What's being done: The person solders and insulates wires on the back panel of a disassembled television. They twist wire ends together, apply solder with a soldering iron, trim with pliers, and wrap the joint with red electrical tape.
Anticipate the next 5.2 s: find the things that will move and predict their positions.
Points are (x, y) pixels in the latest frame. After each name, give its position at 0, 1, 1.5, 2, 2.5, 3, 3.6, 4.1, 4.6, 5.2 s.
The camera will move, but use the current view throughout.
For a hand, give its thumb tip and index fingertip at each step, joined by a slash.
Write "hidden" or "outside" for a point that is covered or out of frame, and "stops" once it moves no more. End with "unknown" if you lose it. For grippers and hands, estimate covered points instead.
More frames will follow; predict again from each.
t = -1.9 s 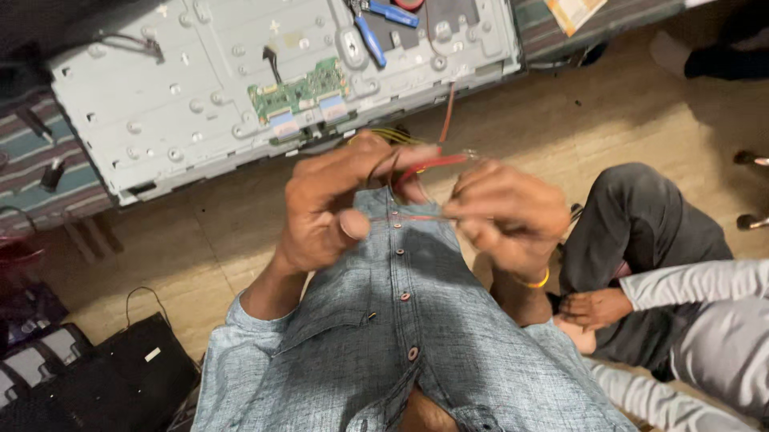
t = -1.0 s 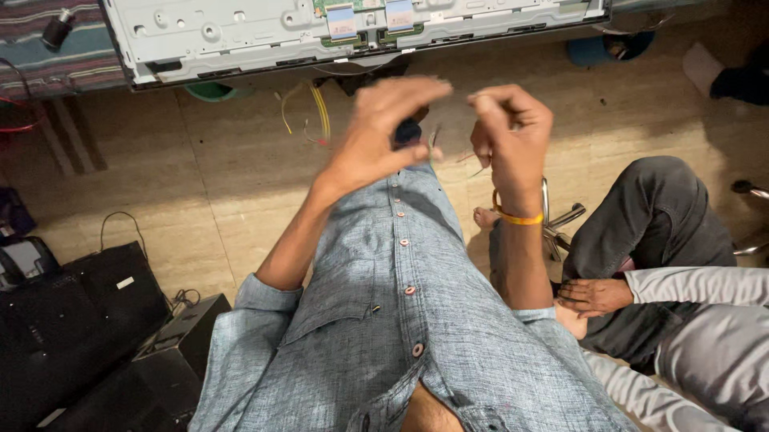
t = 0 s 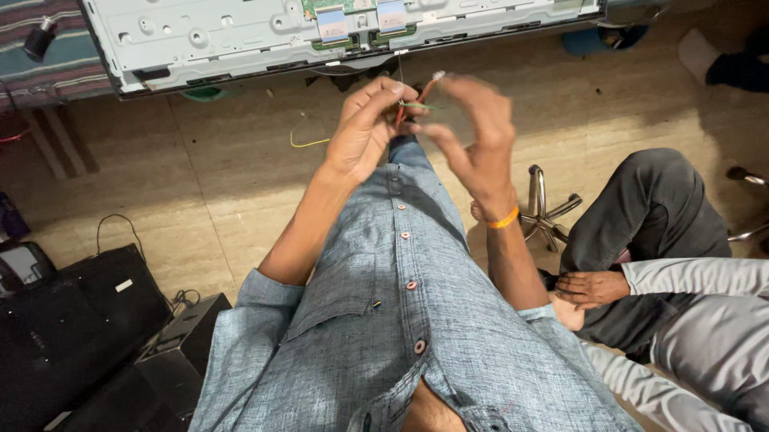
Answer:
multicolored wire harness: (402, 110) (399, 141) (384, 115) (384, 107) (396, 132) (394, 108) (396, 109) (412, 151) (404, 135) (397, 125)
red electrical tape roll: hidden hidden hidden hidden (446, 74) (434, 82) (448, 118) (446, 108) (422, 114) (432, 81)
left hand: (394, 91)/(401, 99) (411, 104)/(413, 105) (400, 84)/(400, 89) (381, 71)/(358, 87) (407, 80)/(410, 88) (422, 98)/(418, 88) (420, 115)/(423, 100) (417, 94)/(421, 91) (414, 109)/(423, 78) (393, 108)/(395, 103)
right hand: (429, 120)/(444, 87) (434, 98)/(433, 89) outside unknown

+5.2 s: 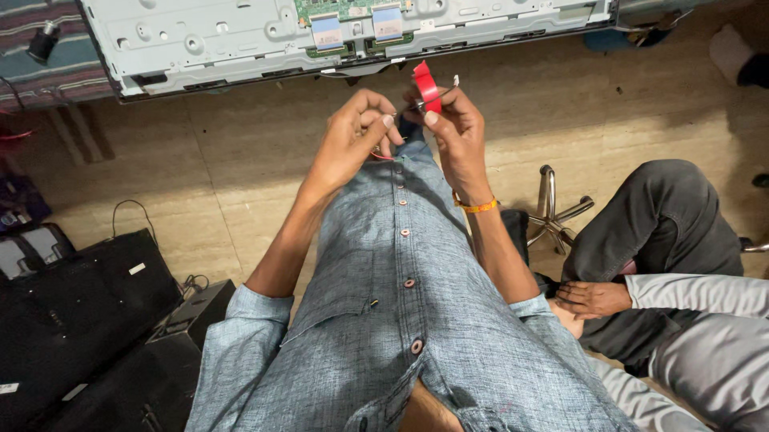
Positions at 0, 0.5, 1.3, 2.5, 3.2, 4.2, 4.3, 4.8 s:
multicolored wire harness: (394, 134) (399, 138) (383, 141) (389, 136) (390, 119) (374, 137) (371, 140) (380, 116)
red electrical tape roll: (428, 94) (442, 95) (404, 122) (402, 105) (400, 130) (396, 126) (391, 124) (385, 116)
left hand: (390, 117)/(392, 112) (397, 118)/(403, 128) (385, 115)/(386, 80) (392, 103)/(390, 98) (396, 108)/(397, 103) (385, 108)/(390, 108) (384, 104)/(385, 102) (383, 109)/(379, 100)
right hand: (428, 114)/(430, 107) (442, 114)/(442, 108) (405, 139)/(404, 132) (416, 120)/(431, 90) (414, 110)/(415, 102) (414, 112)/(404, 103) (407, 110)/(405, 90) (397, 105)/(406, 97)

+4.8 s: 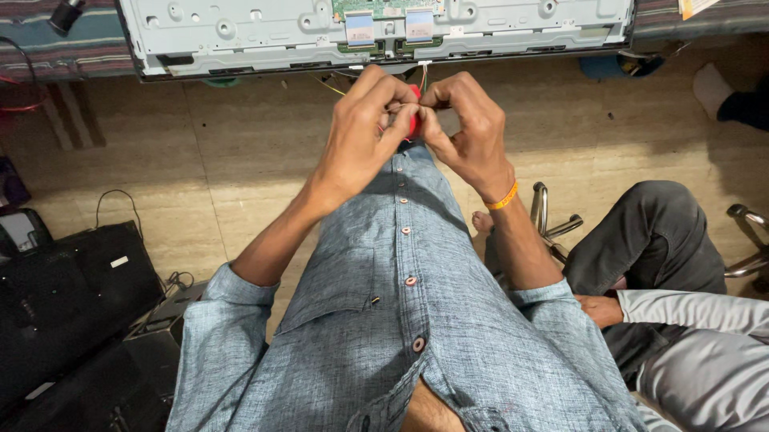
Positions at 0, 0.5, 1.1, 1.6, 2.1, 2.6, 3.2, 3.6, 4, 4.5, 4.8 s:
multicolored wire harness: (406, 114) (388, 132) (386, 135) (403, 135) (403, 123) (402, 132) (403, 138) (404, 139) (402, 133) (400, 132) (403, 120)
red electrical tape roll: (411, 114) (418, 103) (414, 95) (416, 116) (433, 73) (419, 74) (415, 112) (415, 110) (419, 117) (423, 130) (451, 98)
left hand: (411, 107)/(408, 98) (399, 83)/(398, 86) (397, 65)/(398, 67) (406, 87)/(406, 88) (414, 103)/(414, 99) (407, 93)/(410, 98) (409, 98)/(409, 89) (411, 99)/(412, 92) (412, 102)/(411, 97) (410, 89)/(406, 94) (403, 94)/(406, 83)
right hand: (424, 104)/(433, 97) (408, 128)/(459, 72) (414, 128)/(459, 78) (429, 114)/(432, 74) (444, 66)/(430, 56) (418, 104)/(422, 79) (428, 98)/(429, 86) (428, 103)/(432, 98) (432, 104)/(438, 94) (411, 154)/(421, 147) (450, 155)/(446, 105)

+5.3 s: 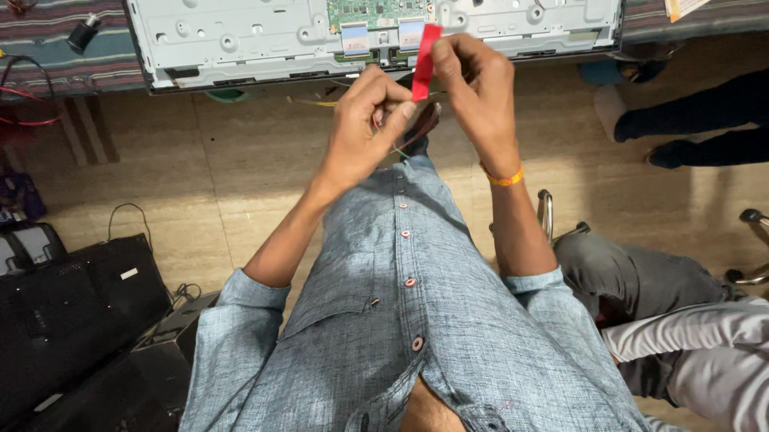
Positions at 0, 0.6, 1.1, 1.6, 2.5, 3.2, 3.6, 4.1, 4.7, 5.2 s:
multicolored wire harness: (402, 132) (408, 139) (417, 127) (409, 137) (403, 132) (388, 127) (403, 111) (402, 119) (413, 159) (407, 132)
red electrical tape roll: (427, 58) (426, 99) (427, 101) (419, 103) (415, 102) (407, 111) (420, 99) (426, 95) (429, 79) (427, 75)
left hand: (409, 108)/(407, 104) (414, 104)/(409, 115) (421, 118)/(423, 97) (411, 111)/(408, 107) (409, 120)/(406, 109) (402, 125)/(400, 115) (408, 115)/(410, 105) (409, 69)/(407, 69) (418, 83)/(412, 87) (416, 75)/(416, 91)
right hand: (437, 47)/(430, 49) (431, 113)/(437, 96) (436, 120)/(437, 104) (429, 125)/(434, 95) (420, 116)/(423, 101) (416, 128)/(421, 114) (426, 122)/(432, 113) (427, 128)/(444, 63) (478, 65)/(475, 35) (410, 119)/(443, 95)

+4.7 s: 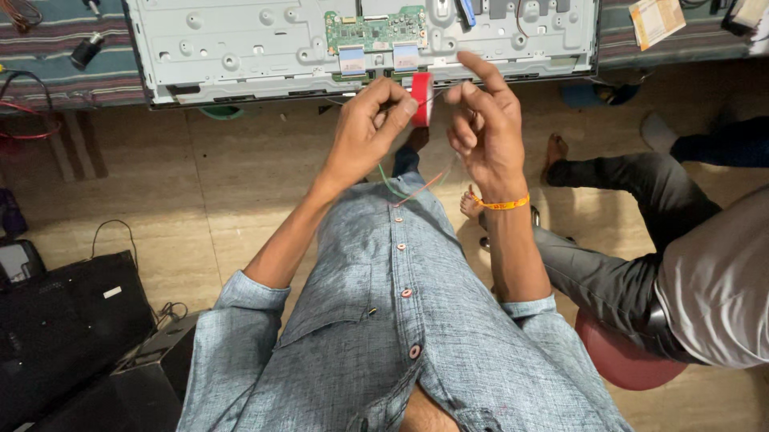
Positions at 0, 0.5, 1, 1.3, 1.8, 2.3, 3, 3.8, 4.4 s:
multicolored wire harness: (406, 174) (401, 148) (387, 150) (386, 143) (397, 160) (390, 156) (390, 169) (401, 128) (409, 137)
red electrical tape roll: (422, 98) (420, 95) (402, 130) (419, 136) (410, 95) (410, 119) (420, 142) (434, 124) (441, 118)
left hand: (411, 102)/(406, 106) (409, 95)/(409, 110) (397, 102)/(391, 110) (398, 114)/(394, 107) (389, 106)/(396, 116) (397, 117)/(397, 134) (403, 128)/(404, 129) (405, 121)/(407, 118) (418, 130)/(421, 120)
right hand: (468, 87)/(464, 59) (403, 135)/(435, 113) (406, 145)/(408, 148) (437, 144)/(425, 145) (448, 98)/(434, 95) (404, 139)/(415, 125) (417, 155)/(430, 150) (425, 140)/(428, 93) (432, 143)/(431, 87)

